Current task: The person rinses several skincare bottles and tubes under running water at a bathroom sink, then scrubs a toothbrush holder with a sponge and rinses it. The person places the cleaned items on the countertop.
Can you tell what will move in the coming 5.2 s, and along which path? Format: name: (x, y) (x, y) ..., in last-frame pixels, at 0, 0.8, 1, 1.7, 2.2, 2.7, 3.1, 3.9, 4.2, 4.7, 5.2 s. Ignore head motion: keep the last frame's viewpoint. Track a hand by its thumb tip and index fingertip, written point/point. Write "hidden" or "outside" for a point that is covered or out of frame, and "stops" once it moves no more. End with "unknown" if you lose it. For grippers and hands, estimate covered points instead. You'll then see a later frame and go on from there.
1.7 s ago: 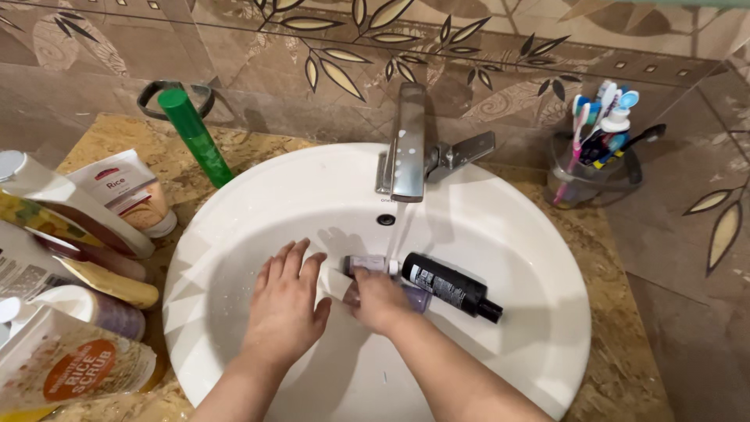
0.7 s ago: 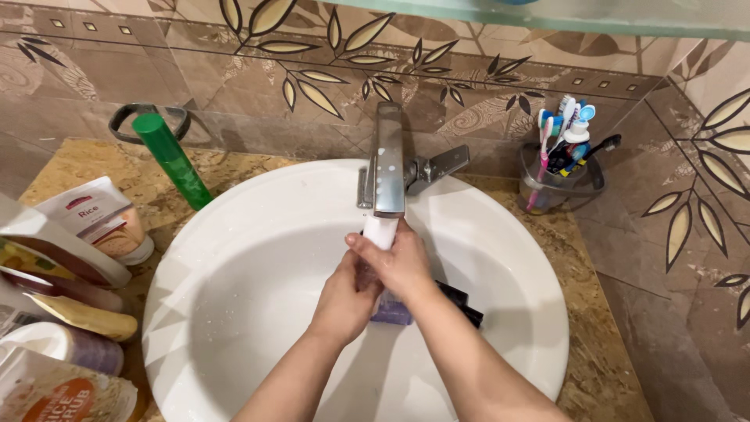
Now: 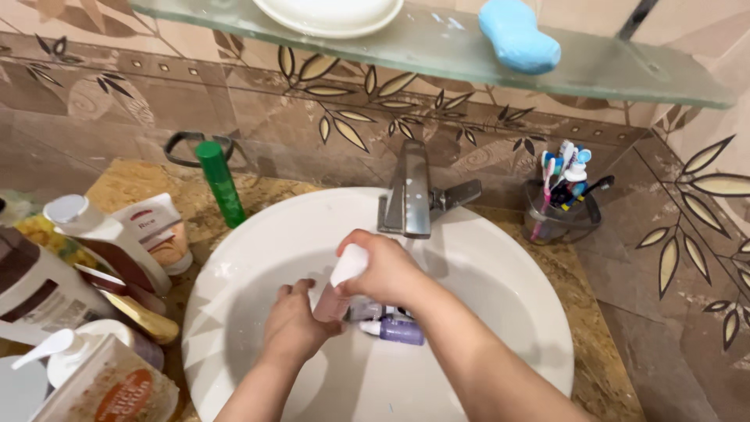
pink bottle with white cap: (340, 284) (209, 205) (192, 204) (189, 206) (191, 218) stops
gray-purple dropper bottle: (366, 311) (366, 311) (366, 311) (366, 311) (366, 311) (366, 311) (363, 316) (375, 286) (387, 288) (379, 289) (351, 298)
left hand: (341, 331)/(309, 283) (258, 289)/(190, 231) (227, 269)/(166, 208) (181, 246)/(126, 189) (304, 309)/(276, 245) (354, 313)/(339, 267) (347, 327)/(337, 280) (373, 307)/(366, 283) (396, 299)/(382, 280) (359, 262)/(386, 273) (362, 290)/(349, 282)
right hand: (341, 293)/(342, 255) (197, 203)/(179, 163) (189, 206)/(157, 170) (194, 225)/(164, 194) (331, 269)/(327, 259) (378, 283)/(374, 278) (376, 326)/(373, 303) (378, 282)/(370, 272) (378, 257)/(386, 262) (382, 259)/(371, 258) (380, 289)/(374, 279)

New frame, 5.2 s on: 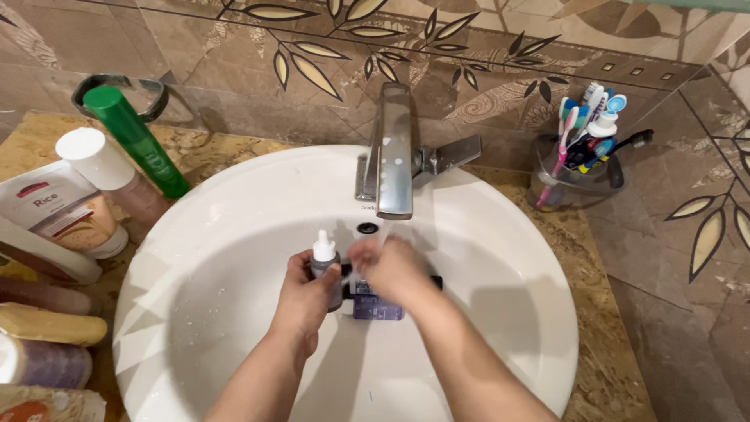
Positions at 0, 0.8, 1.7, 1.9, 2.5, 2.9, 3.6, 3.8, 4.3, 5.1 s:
gray-purple dropper bottle: (327, 272) (266, 326) outside outside stops
purple spray bottle: (375, 308) (332, 330) outside outside (361, 297) (368, 257) (392, 293) (385, 295) (387, 257) (307, 318)
left hand: (336, 267)/(322, 256) (273, 358)/(251, 322) outside outside (363, 329)/(338, 263) (383, 261)/(369, 241) (379, 235)/(403, 262) (376, 226)/(397, 252) (384, 230)/(393, 230) (322, 323)/(289, 278)
right hand: (359, 265)/(353, 252) (338, 339)/(327, 320) outside outside/(208, 399) (357, 262)/(370, 249) (366, 218)/(380, 208) (389, 213)/(373, 233) (398, 214)/(379, 226) (403, 219)/(387, 221) (319, 337)/(321, 299)

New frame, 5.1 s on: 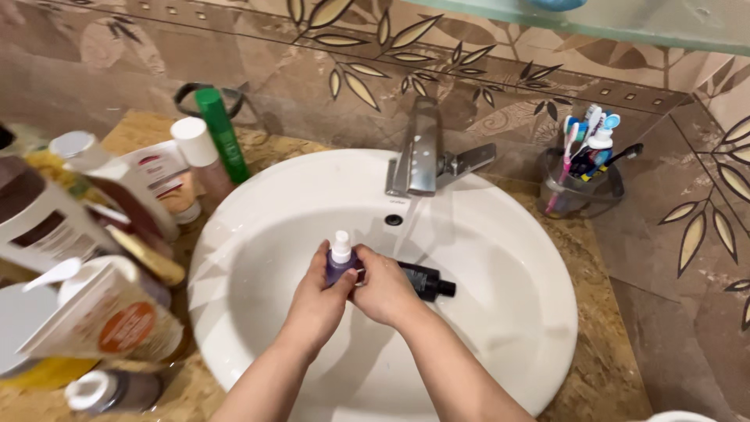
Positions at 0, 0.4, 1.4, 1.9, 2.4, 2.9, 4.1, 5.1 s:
gray-purple dropper bottle: (115, 392) (115, 392) (114, 398) (109, 396) (97, 396) (85, 397) stops
purple spray bottle: (340, 261) (289, 291) (149, 401) (136, 381) stops
black bottle: (422, 281) (422, 281) (422, 281) (422, 281) (422, 281) (422, 281) (401, 286) (391, 244)
left hand: (349, 273)/(325, 242) (280, 335)/(237, 267) outside/(36, 416) outside/(25, 415) outside/(6, 420) (221, 363)/(228, 309) (374, 269)/(390, 230) (396, 247)/(388, 239)
right hand: (347, 287)/(349, 260) (288, 328)/(299, 290) outside/(146, 392) outside/(144, 366) (145, 411)/(149, 350) (261, 332)/(271, 297) (422, 298)/(421, 267) (375, 213)/(399, 221)

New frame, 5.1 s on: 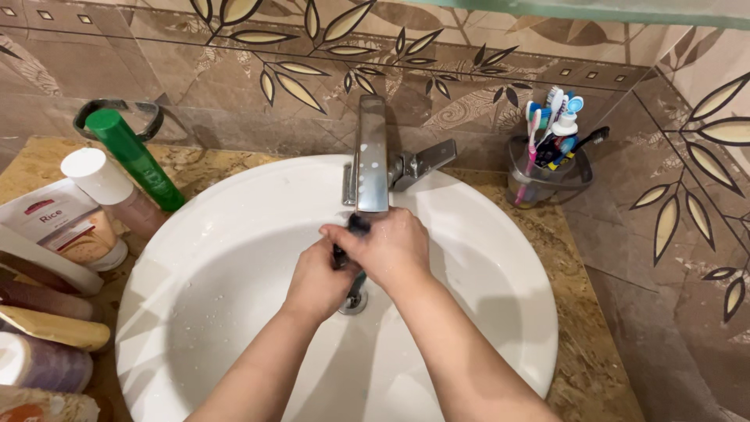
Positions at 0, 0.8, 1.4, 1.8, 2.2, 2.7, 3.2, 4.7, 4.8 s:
black bottle: (353, 256) (353, 280) (355, 274) (365, 265) (348, 273) (305, 284) (249, 310) outside outside
chrome faucet lever: (431, 158) (431, 158) (431, 158) (428, 158) (423, 148) (416, 152) stops
left hand: (358, 262)/(349, 252) (369, 266)/(359, 246) (349, 254)/(344, 240) (366, 249)/(357, 223) (350, 276)/(340, 244) (298, 318)/(284, 264) outside outside outside
right hand: (325, 230)/(358, 233) (335, 234)/(365, 223) (366, 218)/(355, 208) (389, 188)/(444, 150) (394, 182)/(452, 142) (325, 305)/(319, 237) outside/(178, 366) outside outside

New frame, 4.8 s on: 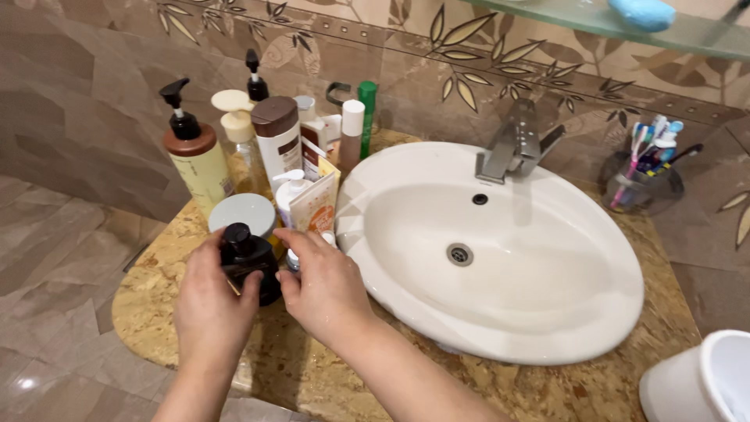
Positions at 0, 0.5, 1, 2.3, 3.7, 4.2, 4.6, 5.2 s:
white plastic dipper mug: (703, 381) (703, 381) (703, 381) (512, 275) (464, 263) (453, 249) stops
left hand: (256, 276)/(217, 232) (363, 260)/(329, 197) (521, 327)/(526, 264) (494, 310)/(495, 252) (518, 209)/(536, 161) (627, 177)/(660, 128) (648, 165)/(678, 119) (644, 160)/(667, 120)
right hand: (283, 276)/(280, 233) (385, 273)/(391, 241) (591, 348)/(625, 299) (543, 333)/(522, 296) (499, 245)/(501, 233) (632, 205)/(645, 189) (655, 183)/(706, 168) (635, 171)/(692, 164)

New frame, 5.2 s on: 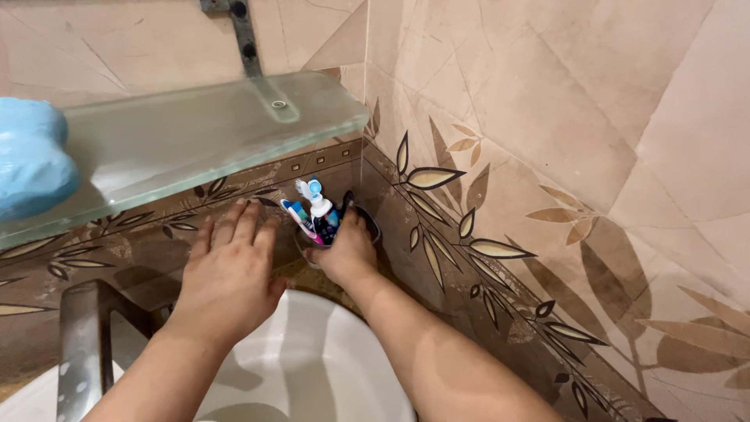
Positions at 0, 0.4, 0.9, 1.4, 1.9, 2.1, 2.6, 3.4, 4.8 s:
clear holder cup with toothbrushes: (328, 240) (329, 241) (339, 230) (395, 408) outside outside outside outside outside
left hand: (282, 282)/(272, 218) (285, 279)/(279, 212) (310, 327)/(291, 243) outside outside outside outside outside outside
right hand: (306, 254)/(349, 210) (316, 249)/(347, 212) (325, 244)/(365, 197) outside outside outside outside outside outside

